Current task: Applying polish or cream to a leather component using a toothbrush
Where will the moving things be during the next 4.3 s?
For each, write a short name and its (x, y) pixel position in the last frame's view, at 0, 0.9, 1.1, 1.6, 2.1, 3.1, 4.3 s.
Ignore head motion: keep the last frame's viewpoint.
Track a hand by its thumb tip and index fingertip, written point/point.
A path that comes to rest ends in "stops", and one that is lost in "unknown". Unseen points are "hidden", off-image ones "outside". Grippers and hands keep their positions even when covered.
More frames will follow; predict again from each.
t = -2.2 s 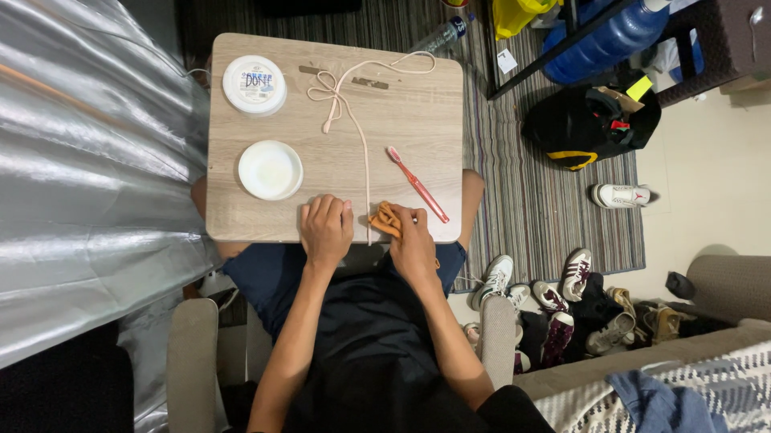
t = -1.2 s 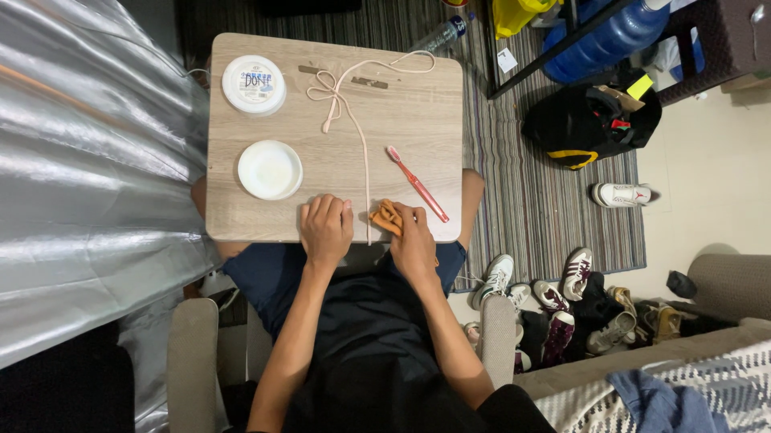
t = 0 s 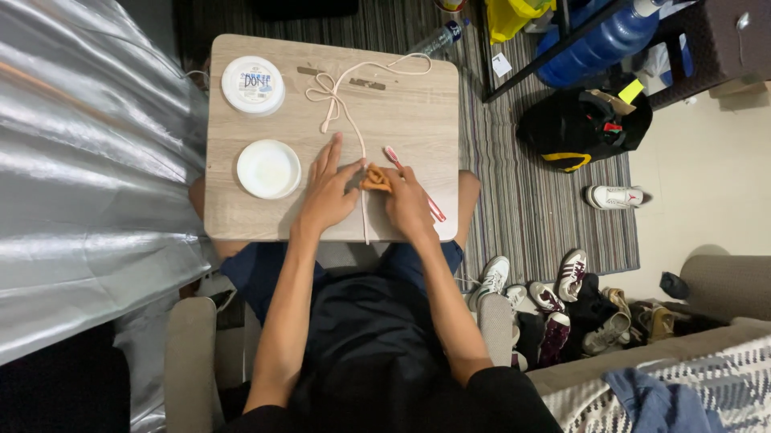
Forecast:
orange cloth: (377, 180) (361, 214) (358, 193) (362, 215) (359, 193) (361, 204) (368, 235)
left hand: (357, 192)/(364, 164) (336, 185)/(362, 165) (337, 187)/(362, 163) (334, 184)/(362, 163) (335, 185)/(363, 164) (339, 182)/(363, 162) (343, 180)/(363, 162)
right hand: (395, 196)/(379, 173) (380, 216)/(359, 205) (380, 202)/(359, 181) (380, 220)/(358, 204) (379, 202)/(358, 180) (380, 208)/(357, 190) (383, 233)/(365, 224)

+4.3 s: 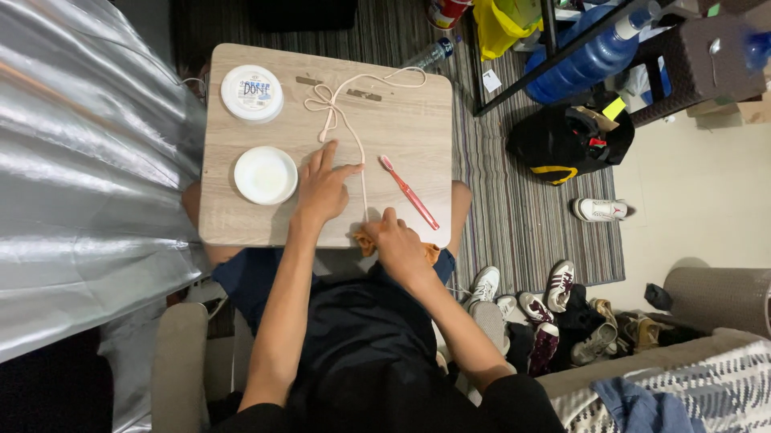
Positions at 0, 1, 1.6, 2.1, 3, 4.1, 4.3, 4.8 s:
orange cloth: (365, 242) (364, 240) (363, 231) (367, 193) (361, 190) (367, 186) (365, 194) (374, 222)
left hand: (341, 188)/(360, 170) (343, 188)/(361, 170) (344, 189)/(361, 170) (345, 190)/(362, 171) (348, 176)/(360, 170) (363, 166)/(356, 159) stops
right hand: (381, 240)/(363, 231) (381, 244)/(361, 231) (378, 238)/(357, 218) (382, 200)/(365, 178) (375, 203)/(360, 178) (377, 204)/(366, 177) (380, 210)/(366, 183) (390, 235)/(372, 215)

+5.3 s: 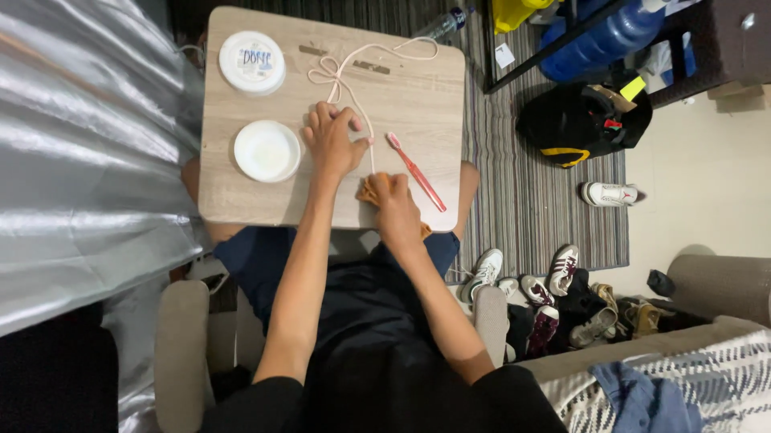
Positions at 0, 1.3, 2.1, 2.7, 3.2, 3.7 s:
orange cloth: (371, 190) (373, 213) (447, 115) (421, 105) stops
open white cream jar: (267, 150) (267, 150) (267, 150) (267, 150) (269, 153) (292, 167)
left hand: (368, 145)/(355, 131) (368, 147)/(355, 129) (373, 149)/(361, 135) (345, 184)/(334, 174) (302, 173)/(233, 143) (322, 191)/(247, 161)
right hand: (386, 202)/(370, 180) (382, 229)/(376, 203) (444, 112)/(442, 99) (423, 97)/(427, 90) (439, 133)/(447, 124) (423, 188)/(424, 180)

